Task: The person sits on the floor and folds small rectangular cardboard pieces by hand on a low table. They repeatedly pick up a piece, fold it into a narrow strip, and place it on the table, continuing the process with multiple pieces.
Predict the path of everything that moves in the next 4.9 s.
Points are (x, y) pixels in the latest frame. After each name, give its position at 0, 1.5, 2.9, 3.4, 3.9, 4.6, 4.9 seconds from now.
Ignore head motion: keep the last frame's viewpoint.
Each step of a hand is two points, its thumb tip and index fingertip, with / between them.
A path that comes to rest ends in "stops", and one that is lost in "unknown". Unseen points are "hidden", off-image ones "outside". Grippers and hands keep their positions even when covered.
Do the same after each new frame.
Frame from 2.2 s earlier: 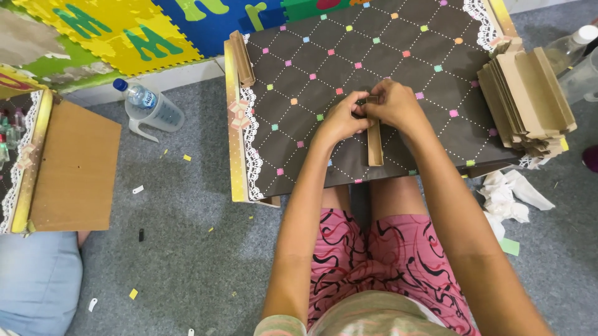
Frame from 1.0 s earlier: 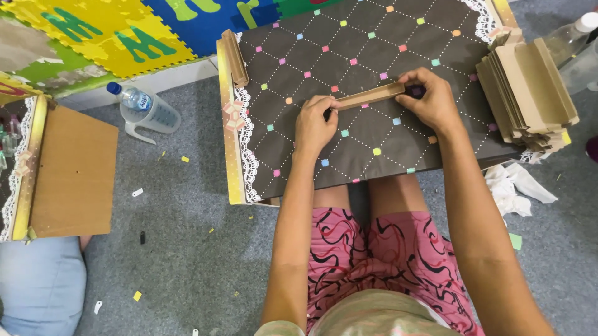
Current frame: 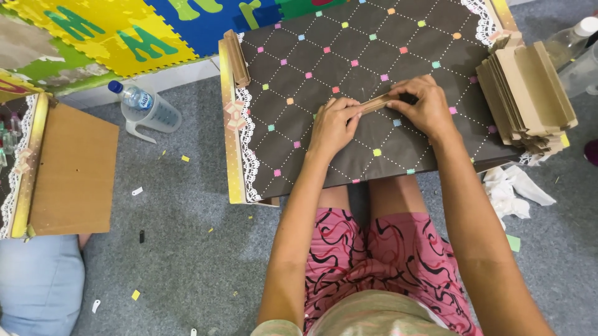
folded brown cardboard strip: (372, 105) (380, 117) (380, 99) (378, 100) (379, 102) (371, 106) (369, 108)
left hand: (358, 117)/(363, 112) (360, 133)/(377, 120) (351, 113)/(355, 109) (350, 113)/(355, 106) (358, 115)/(362, 112) (365, 116)/(367, 110) (364, 115)/(367, 112)
right hand: (389, 103)/(391, 94) (369, 100)/(370, 96) (401, 105)/(407, 89) (404, 100)/(405, 94) (399, 103)/(400, 99) (375, 114)/(377, 109) (372, 116)/(374, 110)

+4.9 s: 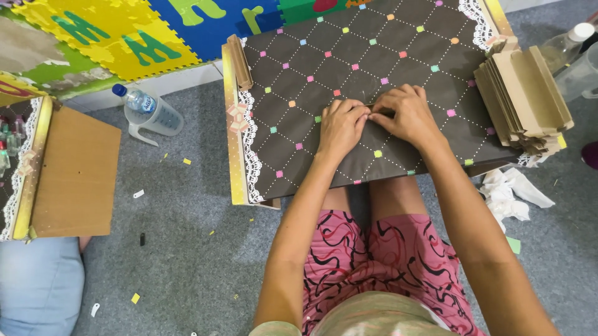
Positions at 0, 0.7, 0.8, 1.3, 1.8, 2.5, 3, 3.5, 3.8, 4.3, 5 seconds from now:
folded brown cardboard strip: (370, 111) (362, 110) (368, 112) (379, 110) (379, 107) (381, 107) (374, 111) (367, 112) (366, 111) (362, 103) (361, 116)
left hand: (365, 118)/(368, 115) (361, 117)/(356, 103) (360, 119)/(357, 116) (363, 118)/(362, 116) (363, 117)/(362, 115) (363, 117)/(363, 114) (364, 118)/(364, 113) (347, 130)/(349, 112) (340, 129)/(345, 117) (366, 142)/(366, 133) (352, 122)/(351, 120)
right hand: (372, 119)/(375, 113) (365, 108)/(365, 106) (365, 109)/(365, 107) (393, 105)/(391, 101) (400, 111)/(401, 103) (413, 98)/(408, 99) (383, 118)/(383, 110) (374, 117)/(376, 113) (375, 113)/(378, 108) (360, 116)/(362, 115) (368, 123)/(370, 118)

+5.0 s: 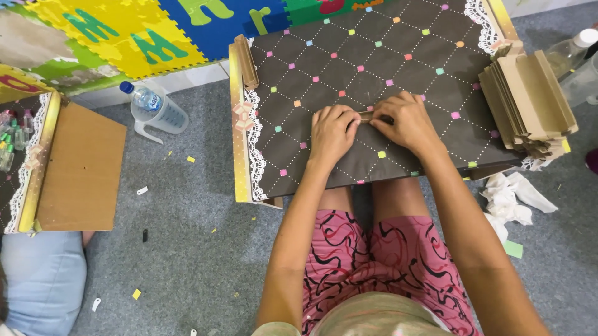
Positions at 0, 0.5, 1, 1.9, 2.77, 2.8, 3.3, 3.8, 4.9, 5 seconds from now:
folded brown cardboard strip: (366, 117) (368, 115) (364, 115) (372, 111) (364, 122) (364, 123) (370, 120) (370, 118) (278, 70) (249, 59)
left hand: (357, 123)/(356, 121) (356, 121)/(355, 120) (353, 126)/(352, 123) (359, 133)/(353, 118) (357, 127)/(357, 123) (358, 127)/(358, 124) (356, 127)/(357, 123) (355, 126)/(356, 123) (267, 105)/(269, 102) (250, 93)/(249, 89)
right hand: (373, 124)/(375, 120) (376, 122)/(379, 115) (375, 120)/(375, 115) (372, 125)/(369, 119) (369, 131)/(371, 128) (370, 131)/(371, 128) (383, 129)/(386, 125) (388, 125)/(386, 118) (382, 115)/(391, 94) (384, 114)/(392, 96)

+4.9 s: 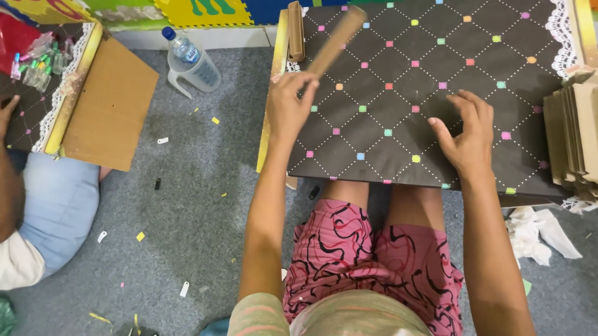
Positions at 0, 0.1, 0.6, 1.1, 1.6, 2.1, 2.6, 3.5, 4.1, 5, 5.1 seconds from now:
folded brown cardboard strip: (333, 47) (305, 29) (297, 24) (300, 16) (299, 24) stops
brown cardboard piece with flaps: (589, 126) (589, 126) (589, 126) (589, 126) (589, 126) (592, 125) outside (410, 107) (411, 112) (415, 112) (416, 111)
left hand: (314, 81)/(316, 79) (298, 65)/(298, 61) (300, 45)/(299, 43) (322, 46)/(309, 28) (499, 136)/(521, 123) (535, 161)/(578, 136) (518, 163)/(571, 135) (394, 127)/(397, 122) (396, 125)/(396, 125) (406, 143)/(412, 123) (405, 143)/(413, 124)
right hand: (432, 119)/(448, 99) (433, 118)/(448, 101) (434, 119)/(442, 111) (437, 118)/(444, 111) (545, 123)/(550, 115) (590, 143)/(578, 150) outside (426, 126)/(429, 125) (425, 124)/(425, 122) (419, 131)/(417, 126) (419, 133)/(418, 128)

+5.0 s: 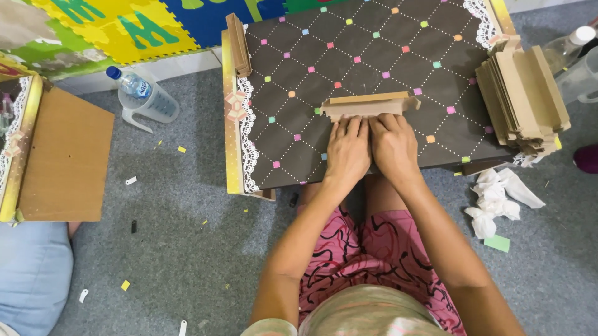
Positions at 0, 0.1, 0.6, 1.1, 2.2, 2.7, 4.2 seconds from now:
left hand: (364, 139)/(365, 119) (363, 140)/(366, 120) (364, 141)/(366, 120) (360, 137)/(366, 120) (362, 130)/(365, 127) (362, 125)/(366, 118) (360, 129)/(362, 128)
right hand: (373, 125)/(370, 121) (372, 127)/(371, 123) (374, 129)/(373, 121) (374, 132)/(373, 122) (379, 115)/(385, 113) (388, 100)/(387, 87) (383, 126)/(383, 123)

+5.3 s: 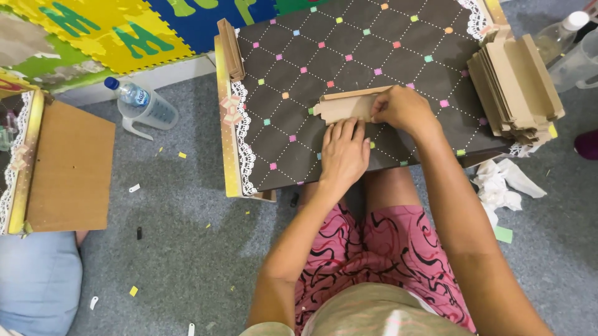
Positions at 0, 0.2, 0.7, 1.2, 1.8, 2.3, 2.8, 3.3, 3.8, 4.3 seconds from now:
left hand: (367, 141)/(363, 121) (368, 140)/(362, 120) (360, 144)/(360, 120) (362, 144)/(360, 121) (358, 141)/(356, 120) (352, 130)/(354, 120) (344, 113)/(342, 111) (354, 112)/(353, 110) (347, 110)/(344, 88) (346, 110)/(350, 94)
right hand: (374, 121)/(375, 115) (376, 120)/(380, 115) (367, 134)/(363, 121) (367, 138)/(366, 121) (364, 134)/(365, 120) (369, 126)/(371, 119) (376, 107)/(375, 103) (365, 108)/(363, 108) (377, 108)/(377, 94) (371, 94)/(373, 93)

